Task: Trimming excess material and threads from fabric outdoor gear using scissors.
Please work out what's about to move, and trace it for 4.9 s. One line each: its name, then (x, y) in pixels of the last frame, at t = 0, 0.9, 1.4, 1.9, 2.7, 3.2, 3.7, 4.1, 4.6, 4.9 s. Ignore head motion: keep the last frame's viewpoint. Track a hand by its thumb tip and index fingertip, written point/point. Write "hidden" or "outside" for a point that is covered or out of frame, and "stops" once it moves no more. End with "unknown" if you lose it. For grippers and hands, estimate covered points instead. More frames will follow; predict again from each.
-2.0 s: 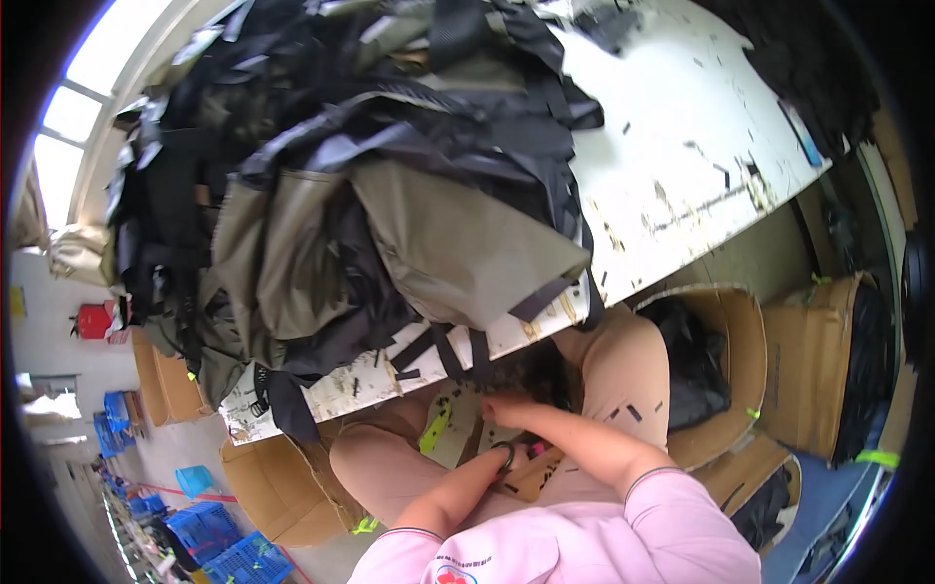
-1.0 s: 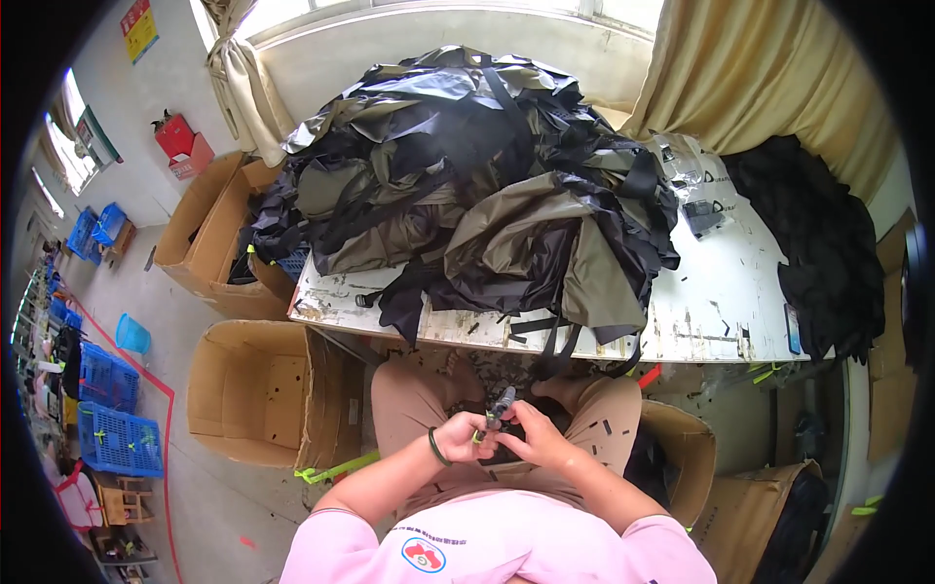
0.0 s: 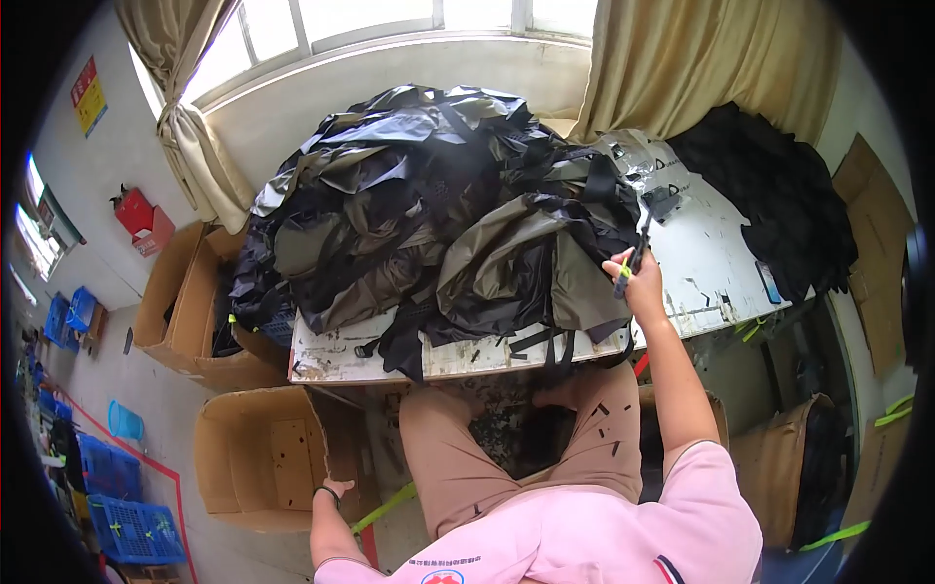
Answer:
black scissors with neon yellow tag: (636, 255) (760, 208) (641, 393) (552, 422) (675, 402) (580, 392) (663, 406) (640, 412) (636, 404) (592, 403)
olive and black fabric bag: (526, 270) (616, 238) (492, 423) (506, 437) (382, 532) (386, 557) (536, 462) (550, 459) (543, 462) (527, 466)
left hand: (352, 483)/(328, 473) (399, 181)/(420, 184) (383, 457)/(403, 450) (433, 446)/(451, 434) (201, 459)/(225, 403) (180, 508)/(198, 458) (383, 440)/(384, 435) (482, 431)/(480, 413) (470, 459)/(460, 438) (466, 465)/(459, 452)
right hand: (606, 265)/(622, 259) (727, 218)/(738, 210) (624, 422)/(634, 406) (539, 444)/(547, 421) (636, 430)/(657, 410) (531, 416)/(555, 404) (650, 431)/(655, 417) (630, 434)/(636, 420) (629, 423)/(634, 413) (601, 422)/(612, 400)

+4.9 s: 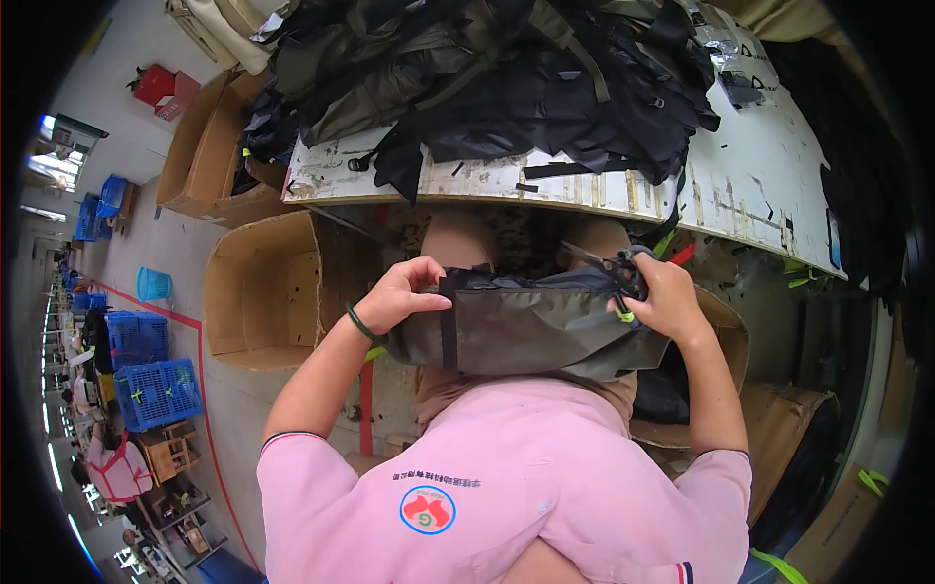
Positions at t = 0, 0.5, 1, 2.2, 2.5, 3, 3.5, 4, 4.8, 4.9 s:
black scissors with neon yellow tag: (617, 272) (532, 289) (522, 291) (640, 305) (658, 328) (654, 330) (657, 332) (696, 284) (566, 272) (557, 265)
olive and black fabric bag: (519, 324) (507, 328) (507, 332) (518, 326) (526, 329) (523, 332) (526, 329) (581, 129) (439, 307) (440, 310)
left hand: (449, 306)/(445, 289) (461, 307)/(460, 289) (464, 308)/(463, 292) (604, 333)/(600, 322) (597, 334)/(596, 325) (598, 336)/(598, 329) (593, 338)/(594, 331) (444, 12)/outside (364, 375)/(358, 374) (361, 347)/(348, 337)
right hand: (621, 298)/(641, 277) (547, 324)/(570, 286) (538, 325)/(562, 286) (625, 336)/(643, 315) (661, 364)/(693, 331) (660, 364)/(689, 331) (660, 367)/(687, 336) (650, 301)/(668, 286) (548, 296)/(573, 283) (537, 285)/(562, 275)

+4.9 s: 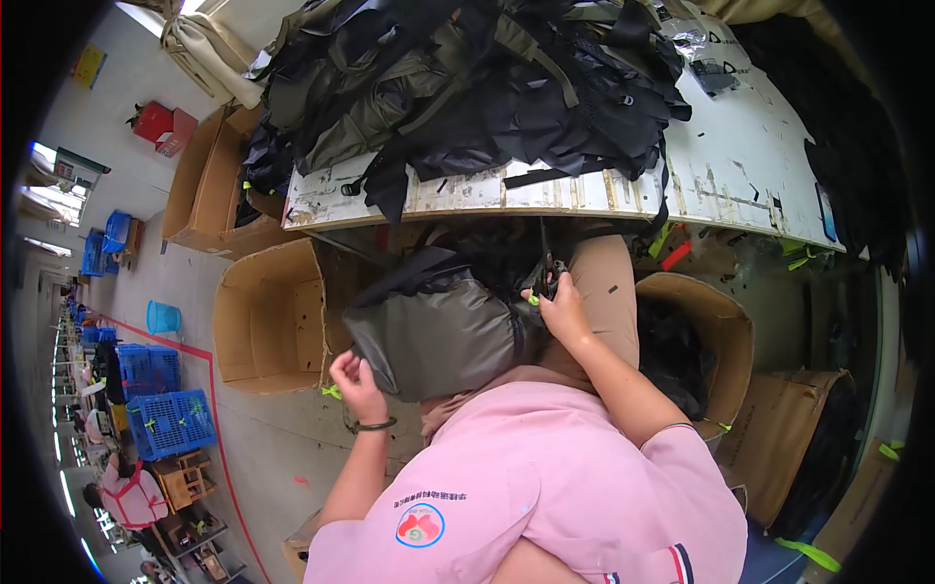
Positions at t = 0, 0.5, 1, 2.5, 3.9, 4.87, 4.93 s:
black scissors with neon yellow tag: (548, 272) (602, 300) (607, 271) (573, 313) (568, 250) (590, 105) (594, 97)
olive and black fabric bag: (438, 324) (484, 326) (490, 320) (465, 330) (270, 316) (351, 304) (351, 304)
left hand: (365, 364)/(351, 355) (470, 313)/(464, 300) (488, 308)/(484, 302) (441, 357)/(428, 339) (322, 319)/(300, 313) (326, 259)/(329, 255) (288, 183)/(292, 177)
right hand: (529, 292)/(554, 280) (572, 313)/(588, 309) (589, 286)/(602, 270) (581, 331)/(586, 312) (556, 277)/(565, 259) (567, 121)/(583, 118) (564, 112)/(578, 109)

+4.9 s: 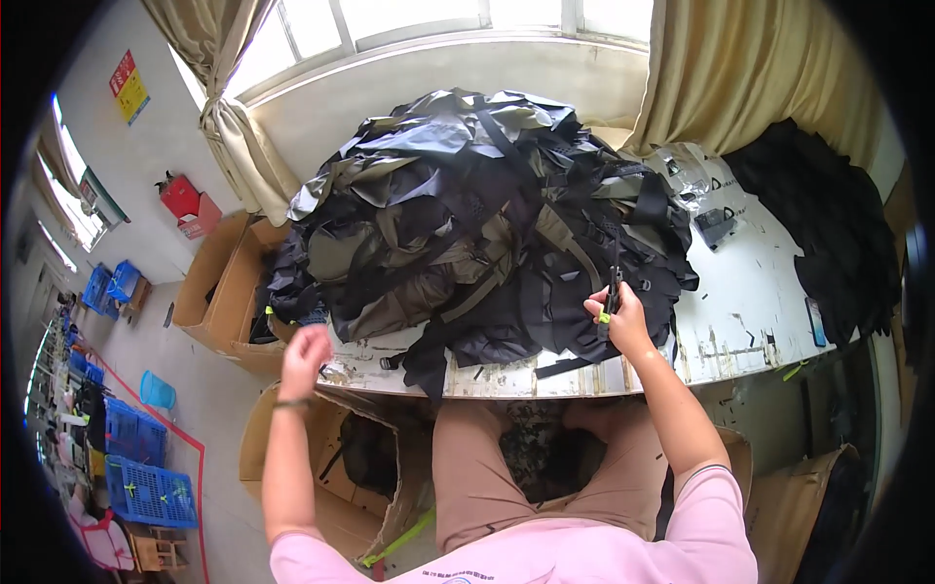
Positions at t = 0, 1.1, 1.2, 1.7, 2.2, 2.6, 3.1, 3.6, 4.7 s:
black scissors with neon yellow tag: (614, 288) (607, 157) (622, 166) (640, 257) (612, 274) (617, 312) (619, 322) (625, 330) (641, 335)
stack of olive and black fabric bags: (489, 226) (471, 205) (473, 203) (507, 217) (493, 226) (515, 224) (531, 222) (559, 234) (579, 371)
left hand: (325, 346)/(327, 339) (408, 240)/(409, 214) (416, 243)/(417, 218) (480, 274)/(471, 240) (422, 239)/(391, 205) (537, 296)/(517, 259) (399, 149)/(399, 158) (392, 216)/(391, 208) (556, 250)/(571, 230)
right hand: (587, 303)/(599, 299) (574, 181)/(586, 166) (590, 187)/(604, 174) (625, 272)/(630, 259) (575, 288)/(593, 270) (616, 312)/(623, 288) (606, 325)/(625, 290) (595, 334)/(621, 304) (620, 325)/(632, 326)

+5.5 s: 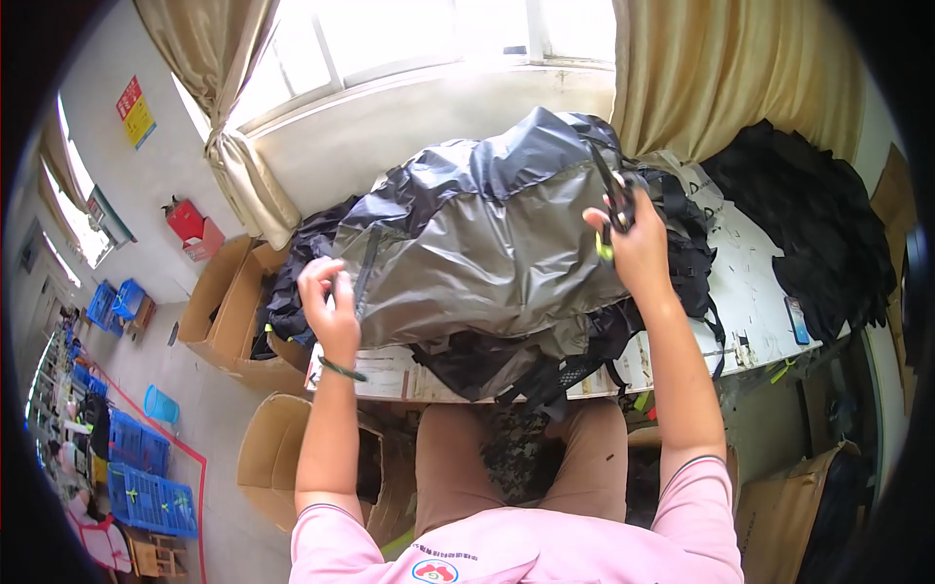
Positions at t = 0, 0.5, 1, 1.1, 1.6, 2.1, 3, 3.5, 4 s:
black scissors with neon yellow tag: (617, 201) (581, 181) (761, 415) (704, 452) (638, 505) (644, 498) (608, 511) (616, 506) (598, 511)
olive and black fabric bag: (482, 241) (473, 245) (538, 409) (530, 463) (536, 499) (532, 489) (518, 490) (521, 491) (499, 493)
left hand: (344, 279)/(340, 268) (376, 249)/(369, 241) (331, 435)/(334, 413) (375, 461)/(380, 449) (529, 503)/(531, 490) (557, 522)/(555, 516) (560, 523)/(557, 516) (558, 524)/(556, 516) (463, 483)/(459, 472)
right hand: (592, 216)/(614, 195) (569, 197)/(581, 180) (719, 428)/(743, 411) (676, 470)/(696, 453) (626, 519)/(641, 509) (627, 525)/(653, 491) (619, 535)/(642, 504) (617, 534)/(642, 506) (606, 524)/(602, 513)

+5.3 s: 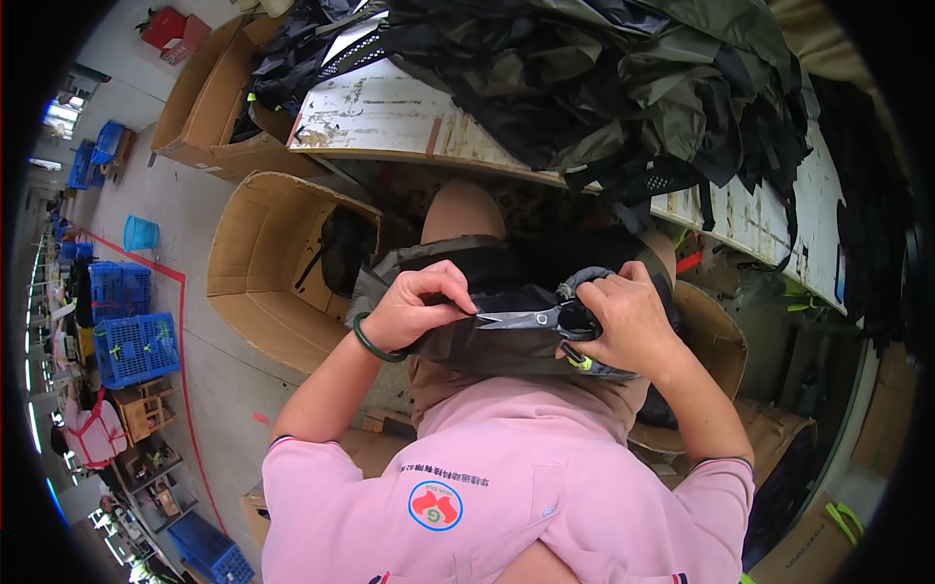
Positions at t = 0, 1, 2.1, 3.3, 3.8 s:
black scissors with neon yellow tag: (555, 318) (546, 328) (541, 322) (522, 286) (584, 279)
left hand: (462, 319)/(468, 316) (459, 324)/(449, 316) (476, 321)/(472, 313) (487, 337)/(475, 333) (481, 337)/(464, 330)
right hand: (568, 348)/(590, 306) (560, 359)/(583, 314) (545, 364)/(583, 331) (499, 326)/(520, 303) (568, 304)/(604, 278)

